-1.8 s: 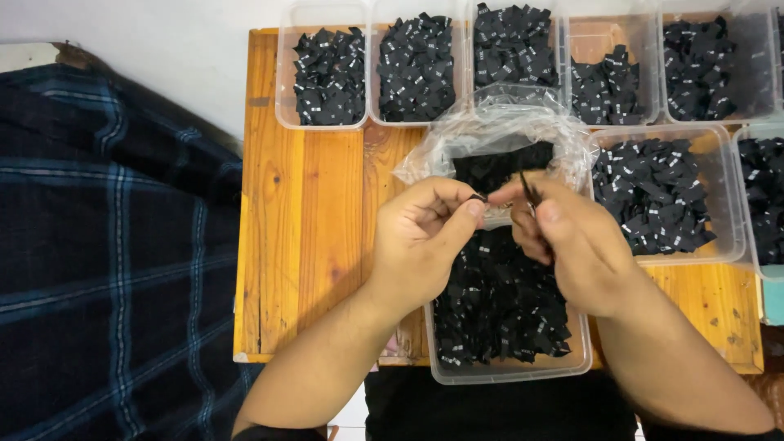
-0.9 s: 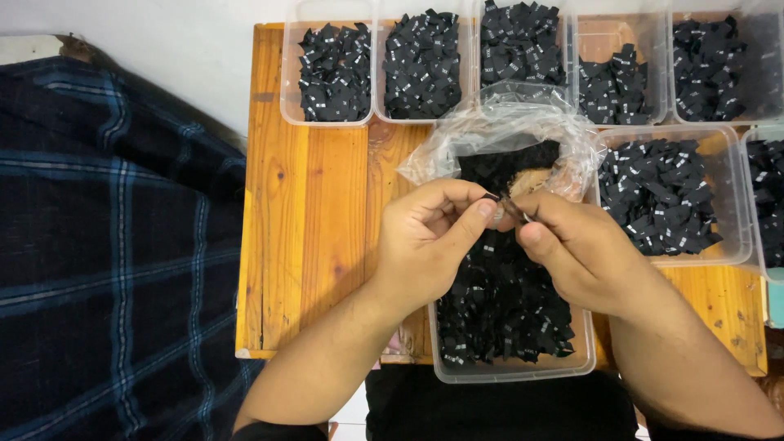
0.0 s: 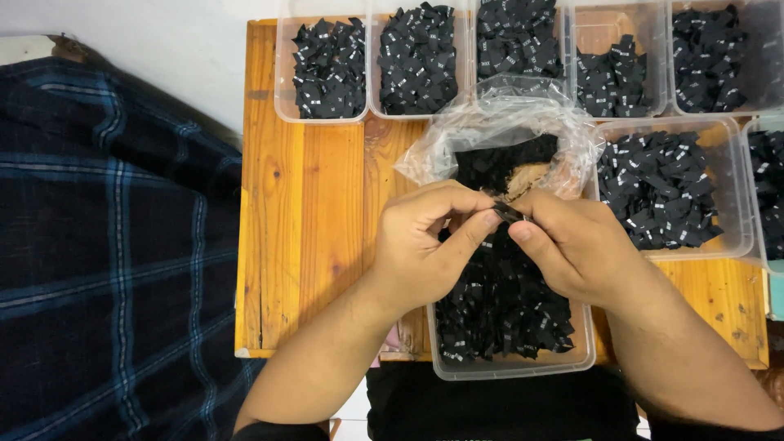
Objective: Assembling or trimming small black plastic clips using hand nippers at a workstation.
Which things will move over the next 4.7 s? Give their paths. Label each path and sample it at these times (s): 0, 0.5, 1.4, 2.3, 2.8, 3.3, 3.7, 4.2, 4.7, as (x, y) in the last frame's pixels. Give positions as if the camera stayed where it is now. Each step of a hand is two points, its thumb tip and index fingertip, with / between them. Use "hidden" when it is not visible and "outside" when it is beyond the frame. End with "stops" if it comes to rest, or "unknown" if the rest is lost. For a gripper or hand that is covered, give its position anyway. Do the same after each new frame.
right hand: (517, 216)/(515, 226) (518, 222)/(511, 233) (516, 224)/(509, 235) (511, 225)/(512, 233) (508, 226)/(510, 231) (505, 226)/(508, 234) (505, 225)/(508, 234) (506, 225)/(510, 234) (533, 210)/(518, 228)

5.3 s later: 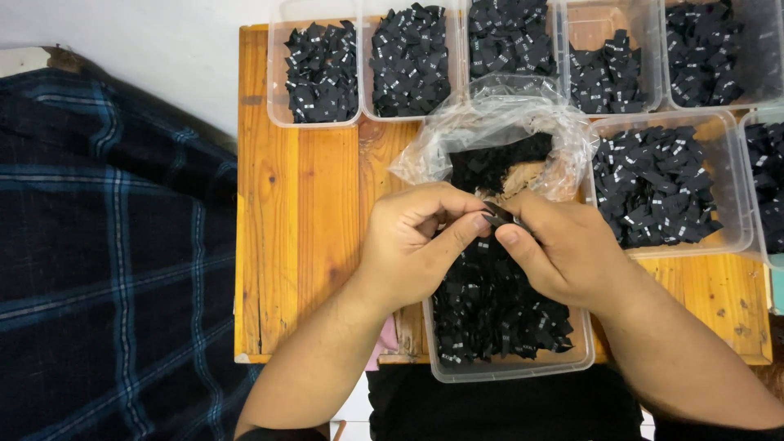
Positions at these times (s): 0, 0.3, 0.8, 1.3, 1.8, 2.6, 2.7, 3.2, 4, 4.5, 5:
black thread snips: (501, 213) (500, 213) (500, 215) (500, 213) (498, 214) (498, 212) (498, 213) (543, 194) (554, 181) (578, 186) (539, 206)
small black label: (489, 217) (486, 215) (485, 213) (486, 216) (483, 213) (484, 210) (484, 210) (466, 181) (478, 178) (523, 191) (503, 216)
left hand: (485, 212)/(488, 211) (484, 213)/(488, 213) (487, 214)/(491, 214) (485, 213)/(489, 217) (484, 214)/(488, 219) (484, 212)/(487, 219) (486, 212)/(489, 219) (463, 194)/(468, 158) (456, 192)/(473, 159) (485, 222)/(514, 188) (503, 217)/(507, 202)
right hand: (507, 228)/(506, 230) (505, 229)/(504, 231) (507, 224)/(507, 232) (505, 228)/(506, 228) (502, 225)/(504, 225) (504, 223)/(507, 232) (503, 223)/(506, 231) (522, 187)/(510, 181) (527, 187)/(518, 167) (538, 210)/(539, 201) (506, 223)/(505, 217)

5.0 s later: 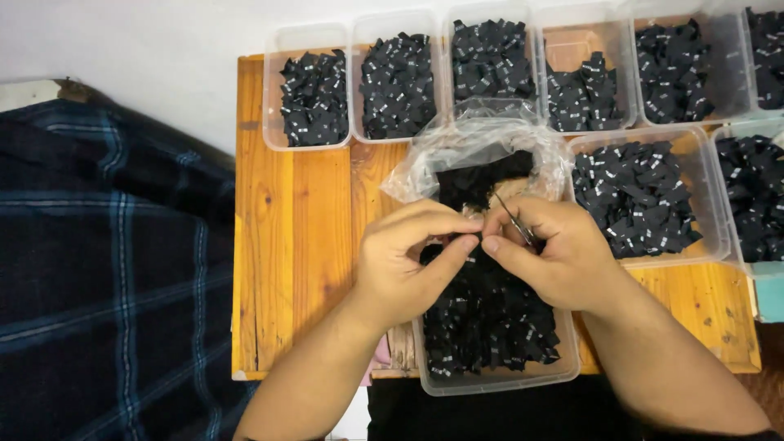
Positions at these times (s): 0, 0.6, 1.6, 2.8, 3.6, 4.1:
black thread snips: (516, 223) (524, 220) (520, 209) (495, 234) (491, 237) (493, 213)
small black label: (480, 234) (478, 229) (468, 226) (465, 239) (461, 238) (456, 218)
left hand: (477, 235)/(480, 221) (474, 229)/(474, 217) (464, 228)/(468, 216) (461, 235)/(466, 238) (458, 237)/(463, 237) (449, 221)/(453, 201)
right hand: (485, 240)/(485, 234) (489, 235)/(485, 224) (504, 217)/(490, 203) (483, 236)/(476, 225) (483, 248)/(480, 234) (495, 214)/(479, 214)

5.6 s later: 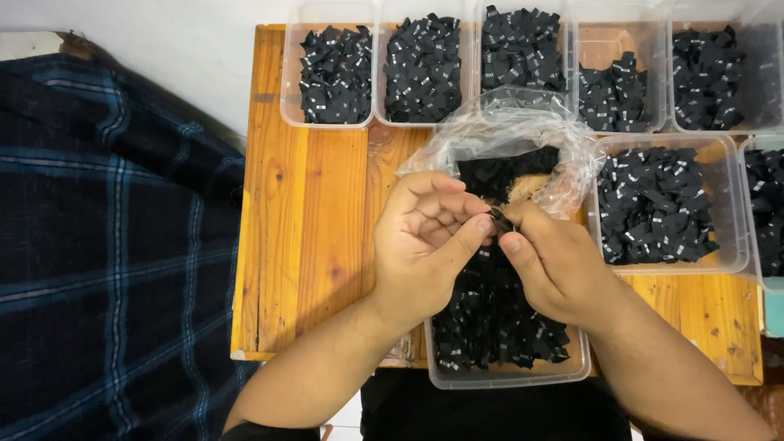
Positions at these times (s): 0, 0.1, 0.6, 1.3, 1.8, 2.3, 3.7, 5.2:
left hand: (485, 221)/(459, 187) (485, 221)/(458, 190) (485, 221)/(463, 198) (482, 220)/(457, 196) (487, 224)/(458, 197) (487, 226)/(458, 200) stops
right hand: (508, 227)/(499, 241) (508, 227)/(500, 241) (506, 230)/(500, 244) (526, 228)/(517, 246) (513, 232)/(498, 243) (513, 234)/(500, 249) stops

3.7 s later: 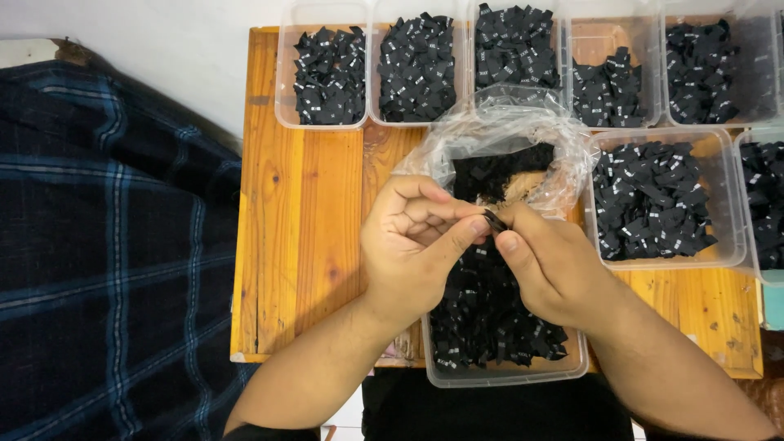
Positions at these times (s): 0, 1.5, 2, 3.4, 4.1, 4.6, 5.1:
black thread snips: (496, 222) (496, 223) (497, 224) (499, 214) (528, 209) (534, 214) (551, 208)
small black label: (485, 216) (486, 216) (486, 219) (487, 211) (472, 194) (477, 197) (501, 221)
left hand: (478, 222)/(445, 199) (478, 224)/(448, 201) (482, 225)/(455, 199) (481, 219)/(456, 191) (466, 202)/(454, 178) (467, 204)/(456, 178) (496, 226)/(484, 189)
right hand: (507, 229)/(494, 250) (507, 230)/(498, 248) (506, 229)/(498, 249) (507, 228)/(493, 237) (515, 211)/(531, 191) (505, 232)/(515, 186) (514, 218)/(511, 209)

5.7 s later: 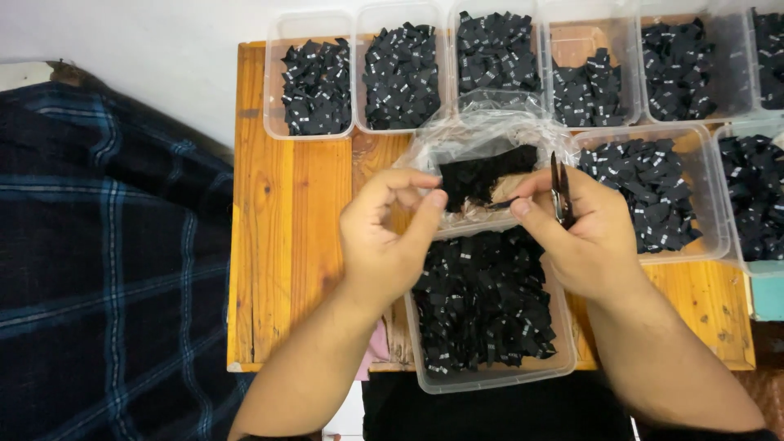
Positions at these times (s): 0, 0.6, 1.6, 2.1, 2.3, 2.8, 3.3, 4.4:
black thread snips: (560, 194) (541, 169) (755, 260) (727, 229) (718, 219) (699, 197) (461, 274) (560, 196)
small black label: (501, 205) (483, 184) hidden hidden hidden hidden hidden hidden
left hand: (439, 190)/(436, 179) (436, 187)/(429, 171) (337, 124)/(316, 96) (402, 142)/(382, 112) (399, 146)/(379, 116) (378, 138)/(364, 118) (368, 136)/(357, 115) (500, 216)/(497, 205)
right hand: (518, 198)/(517, 189) (496, 181)/(498, 182) (709, 278)/(728, 251) unknown

